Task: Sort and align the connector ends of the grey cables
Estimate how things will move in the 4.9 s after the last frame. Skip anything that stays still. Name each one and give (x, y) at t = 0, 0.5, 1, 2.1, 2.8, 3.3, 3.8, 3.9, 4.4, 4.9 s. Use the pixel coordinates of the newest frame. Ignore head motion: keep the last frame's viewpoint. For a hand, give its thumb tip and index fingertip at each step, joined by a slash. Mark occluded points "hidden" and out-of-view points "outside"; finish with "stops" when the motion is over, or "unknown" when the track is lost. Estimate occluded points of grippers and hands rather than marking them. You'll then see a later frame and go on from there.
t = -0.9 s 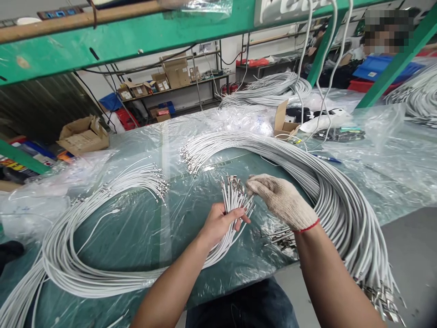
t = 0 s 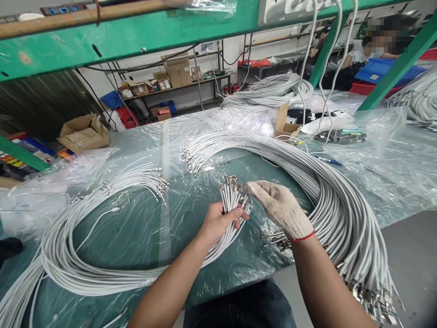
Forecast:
right hand: (248, 187)/(245, 196) (250, 185)/(242, 193) (252, 186)/(253, 189) (246, 193)/(244, 200) (247, 188)/(243, 196) (249, 188)/(250, 196) (247, 182)/(244, 193) (247, 182)/(245, 193) (252, 183)/(250, 188) (243, 191)/(242, 203)

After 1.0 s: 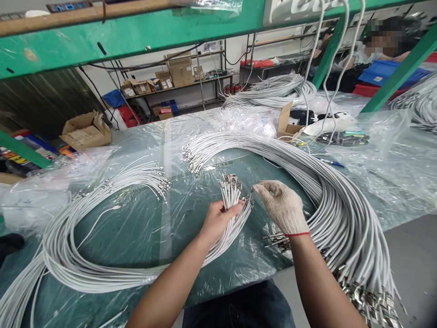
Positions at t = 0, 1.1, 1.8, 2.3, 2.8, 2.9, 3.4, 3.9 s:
left hand: (245, 208)/(243, 207) (248, 207)/(243, 219) (250, 209)/(245, 216) (242, 204)/(241, 205) (243, 206)/(239, 218) (243, 205)/(239, 218) (243, 204)/(238, 216) (245, 207)/(243, 215)
right hand: (254, 186)/(255, 189) (249, 193)/(246, 200) (250, 188)/(245, 197) (251, 188)/(252, 196) (249, 182)/(246, 193) (250, 182)/(247, 193) (254, 184)/(252, 188) (246, 191)/(244, 203)

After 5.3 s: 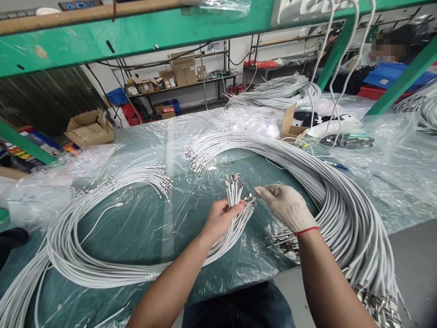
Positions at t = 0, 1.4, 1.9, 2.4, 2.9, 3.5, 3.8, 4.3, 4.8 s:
right hand: (255, 190)/(260, 201) (257, 183)/(255, 193) (267, 174)/(259, 187) (259, 186)/(260, 191) (241, 200)/(248, 210) (242, 203)/(247, 212) (241, 204)/(246, 214) (255, 186)/(251, 199) (257, 182)/(256, 195)

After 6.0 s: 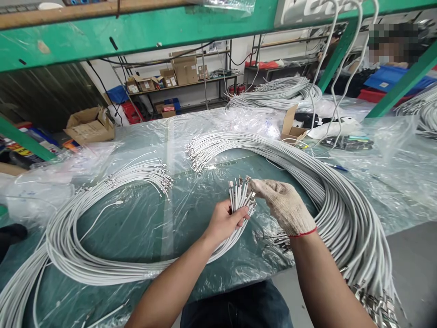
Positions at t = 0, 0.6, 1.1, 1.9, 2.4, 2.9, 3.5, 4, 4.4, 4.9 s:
left hand: (252, 208)/(246, 215) (244, 201)/(245, 204) (248, 204)/(245, 213) (253, 208)/(246, 215) (251, 206)/(246, 215) (243, 200)/(245, 202) (249, 205)/(245, 208) (250, 205)/(245, 209) (245, 203)/(247, 211) (241, 200)/(242, 206)
right hand: (251, 183)/(252, 193) (254, 188)/(258, 197) (251, 179)/(252, 192) (257, 176)/(254, 189) (259, 180)/(257, 193) (251, 192)/(258, 199) (257, 178)/(255, 190) (262, 176)/(255, 187) (258, 183)/(249, 191) (244, 203)/(243, 207)

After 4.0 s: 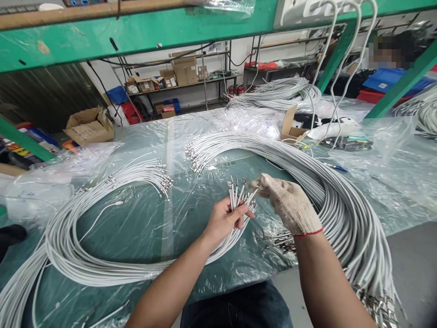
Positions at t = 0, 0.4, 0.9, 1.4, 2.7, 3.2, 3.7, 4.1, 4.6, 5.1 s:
left hand: (250, 205)/(245, 209) (245, 204)/(248, 211) (241, 200)/(242, 207) (246, 204)/(237, 202) (245, 205)/(247, 205) (249, 205)/(246, 214) (242, 200)/(247, 206) (248, 204)/(247, 221) (242, 201)/(247, 210) (247, 204)/(241, 225)
right hand: (262, 176)/(255, 187) (258, 184)/(249, 191) (245, 204)/(243, 207) (260, 190)/(254, 195) (258, 183)/(254, 183) (251, 184)/(252, 194) (260, 185)/(261, 189) (253, 178)/(254, 190) (257, 181)/(260, 188) (249, 180)/(248, 194)

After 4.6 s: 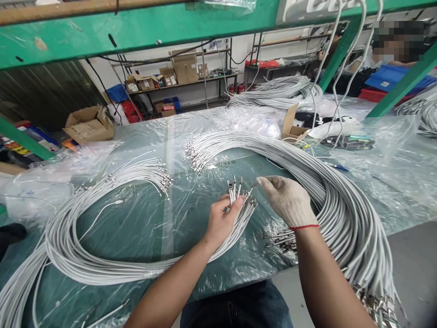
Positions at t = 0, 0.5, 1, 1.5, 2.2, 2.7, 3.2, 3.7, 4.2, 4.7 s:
left hand: (243, 200)/(247, 209) (247, 204)/(242, 224) (243, 201)/(246, 206) (248, 203)/(245, 213) (248, 203)/(245, 213) (249, 206)/(246, 218) (249, 207)/(246, 218) (248, 204)/(250, 214) (247, 205)/(246, 214) (244, 201)/(250, 210)
right hand: (258, 180)/(260, 187) (250, 179)/(249, 193) (259, 183)/(261, 191) (243, 192)/(246, 203) (256, 182)/(255, 192) (251, 177)/(251, 189) (254, 178)/(250, 187) (250, 181)/(249, 194) (247, 185)/(247, 196) (256, 183)/(258, 194)

